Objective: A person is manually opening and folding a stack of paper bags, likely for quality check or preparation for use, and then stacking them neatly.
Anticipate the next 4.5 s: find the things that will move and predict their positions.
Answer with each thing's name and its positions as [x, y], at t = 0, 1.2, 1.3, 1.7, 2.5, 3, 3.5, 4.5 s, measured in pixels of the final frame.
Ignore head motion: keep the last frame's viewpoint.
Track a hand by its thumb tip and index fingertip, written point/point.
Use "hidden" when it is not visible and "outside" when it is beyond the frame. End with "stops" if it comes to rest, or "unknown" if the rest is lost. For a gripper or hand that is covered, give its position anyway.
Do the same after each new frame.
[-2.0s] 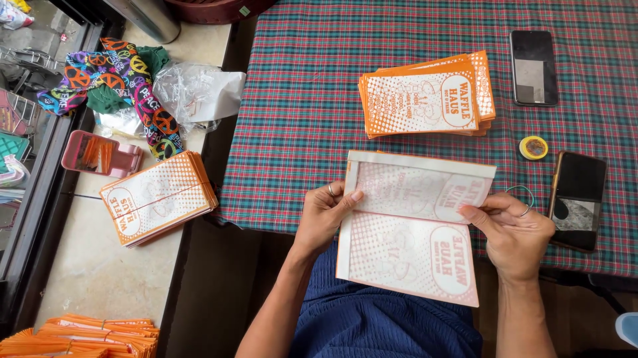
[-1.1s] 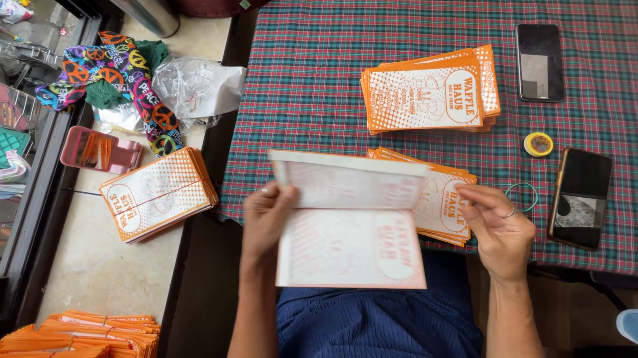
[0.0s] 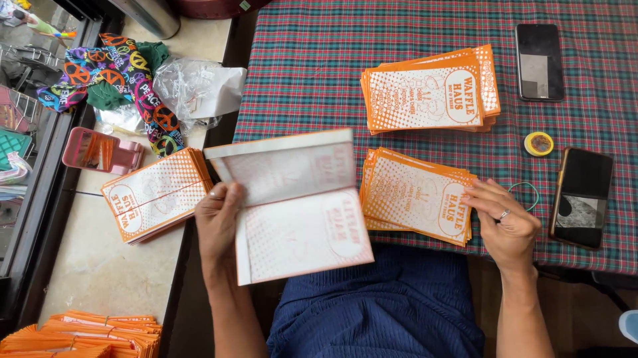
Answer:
orange and white paper bag bunch: [294, 204] [498, 199] [533, 219] [486, 208] [299, 185] [417, 215] [285, 188] [426, 207]
orange and white paper bag: hidden [375, 204] [410, 208] [390, 190] hidden hidden hidden hidden
orange and white paper bag: hidden hidden hidden hidden hidden [427, 218] [445, 201] hidden
left hand: [238, 186]/[241, 202] [333, 186]/[336, 194] [356, 186]/[369, 181] [372, 160]/[402, 157] [248, 175]/[255, 166] [355, 191]/[365, 192] [236, 178]/[237, 194] [337, 177]/[344, 170]
right hand: [473, 197]/[465, 199] [543, 203]/[548, 182] [573, 203]/[584, 169] [514, 203]/[525, 190] [472, 199]/[458, 202] [464, 211]/[474, 197] [501, 199]/[507, 193] [485, 200]/[498, 192]

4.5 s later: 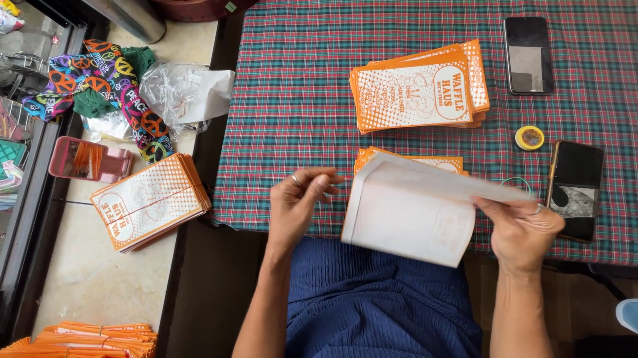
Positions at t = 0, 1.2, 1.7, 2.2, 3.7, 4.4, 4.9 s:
orange and white paper bag bunch: [414, 95] [446, 188] [432, 219] [424, 211] [394, 219] [350, 219] [385, 215]
left hand: [326, 179]/[334, 171] [345, 163]/[359, 136] [366, 218]/[384, 203] [359, 193]/[366, 195] [331, 200]/[339, 196] [294, 198]/[300, 198] [325, 194]/[333, 193]
right hand: [476, 197]/[489, 188] [484, 196]/[510, 187] [473, 211]/[504, 193] [468, 200]/[480, 195] [443, 213]/[454, 190] [457, 201]/[455, 185] [460, 200]/[469, 194]

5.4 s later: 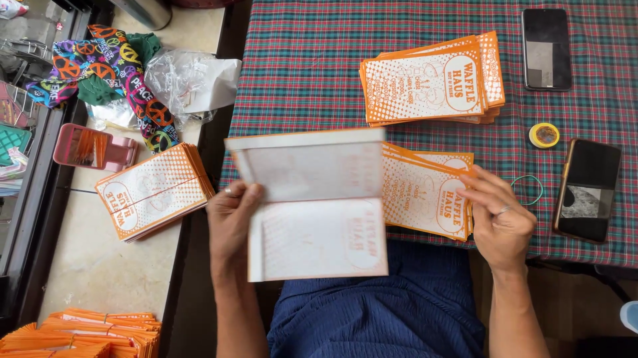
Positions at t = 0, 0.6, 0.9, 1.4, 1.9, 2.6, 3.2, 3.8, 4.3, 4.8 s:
orange and white paper bag bunch: [314, 204] [347, 201] [290, 186] [426, 198] [414, 199] [414, 199] [414, 199] hidden hidden hidden
orange and white paper bag bunch: [423, 87] [423, 87] [423, 87] [423, 87] [423, 86] [432, 92] [432, 185] [419, 212] [358, 208] [290, 207]
orange and white paper bag: hidden [442, 208] [417, 192] hidden hidden hidden hidden hidden hidden hidden
orange and white paper bag: hidden hidden hidden hidden hidden hidden hidden hidden [439, 216] [417, 191]
left hand: [259, 187]/[263, 195] [295, 182]/[301, 184] [237, 181]/[236, 193] [361, 169]/[379, 167] [349, 162]/[364, 150] [352, 132]/[355, 118] [381, 186]/[391, 176] [363, 186]/[362, 200] [314, 190]/[316, 201] [235, 193]/[225, 216]
right hand: [474, 189]/[457, 193] [497, 191]/[508, 184] [477, 194]/[457, 197] [478, 191]/[467, 195] [459, 106]/[453, 104] [466, 107]/[472, 99] [489, 155]/[507, 158] [468, 196]/[483, 188] [479, 196]/[489, 180] [480, 197]/[453, 203]

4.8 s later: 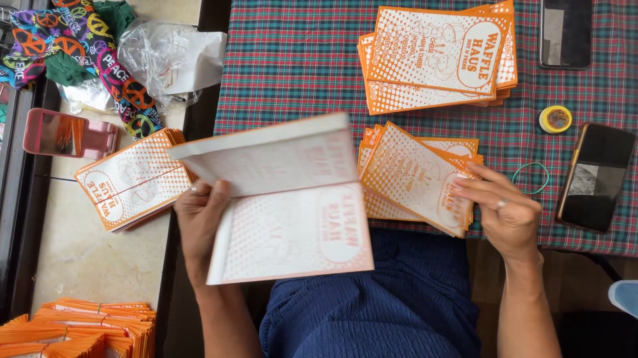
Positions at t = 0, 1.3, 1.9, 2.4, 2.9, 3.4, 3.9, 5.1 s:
orange and white paper bag bunch: [284, 197] [341, 203] [351, 196] [302, 194] [396, 203] [323, 176] [411, 184] hidden
orange and white paper bag bunch: [435, 51] [435, 51] [435, 51] [435, 51] [435, 51] [435, 51] [436, 56] [424, 158]
orange and white paper bag: hidden hidden [441, 201] [423, 179] hidden hidden hidden hidden
left hand: [224, 183]/[214, 208] [279, 183]/[281, 191] [300, 176]/[302, 184] [242, 178]/[233, 202] [326, 181]/[322, 197] [252, 170]/[258, 158] [338, 160]/[385, 149] [367, 117]/[370, 112]
right hand: [486, 186]/[457, 192] [478, 185]/[473, 176] [493, 177]/[506, 176] [477, 177]/[458, 185] [463, 189]/[469, 178] [488, 179]/[462, 181] [479, 89]/[472, 93] [510, 115]/[525, 127]

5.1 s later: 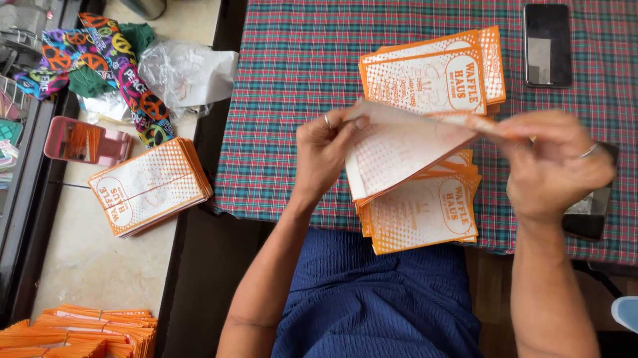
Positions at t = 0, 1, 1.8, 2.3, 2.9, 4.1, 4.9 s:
orange and white paper bag bunch: [414, 147] [431, 101] [279, 165] [399, 199] [299, 194] [283, 184] [389, 212]
left hand: [364, 122]/[367, 117] [374, 76]/[349, 102] [229, 156]/[235, 161] [345, 176]/[339, 194] [251, 175]/[248, 193] [234, 178]/[238, 189] [329, 186]/[309, 209]
right hand: [493, 119]/[508, 129] [490, 92]/[519, 77] [476, 185]/[475, 189] [451, 190]/[468, 183] [493, 186]/[498, 185] [491, 195]/[493, 194] [461, 196]/[472, 179]

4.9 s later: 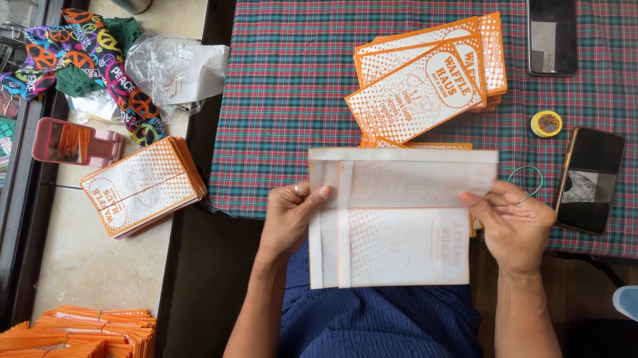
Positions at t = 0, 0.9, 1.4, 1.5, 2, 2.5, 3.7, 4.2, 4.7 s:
orange and white paper bag bunch: [389, 216] [424, 210] [413, 198] [413, 198] [413, 198] hidden hidden hidden hidden
orange and white paper bag bunch: [415, 94] [415, 94] [409, 97] [418, 92] [426, 150] [438, 196] [360, 194] [341, 207] [397, 213]
left hand: [327, 189]/[307, 213] [363, 179]/[383, 176] [342, 170]/[375, 159] [341, 158]/[355, 143] [366, 156]/[361, 109] [378, 213]/[390, 180] [312, 178]/[314, 184] [280, 189]/[281, 193] [333, 189]/[336, 197]
right hand: [463, 197]/[475, 180] [475, 202]/[469, 193] [449, 101]/[439, 106] [462, 87]/[452, 94] [505, 118]/[491, 133] [516, 147]/[508, 164] [494, 179]/[512, 168] [469, 190]/[466, 182] [461, 199]/[476, 171]

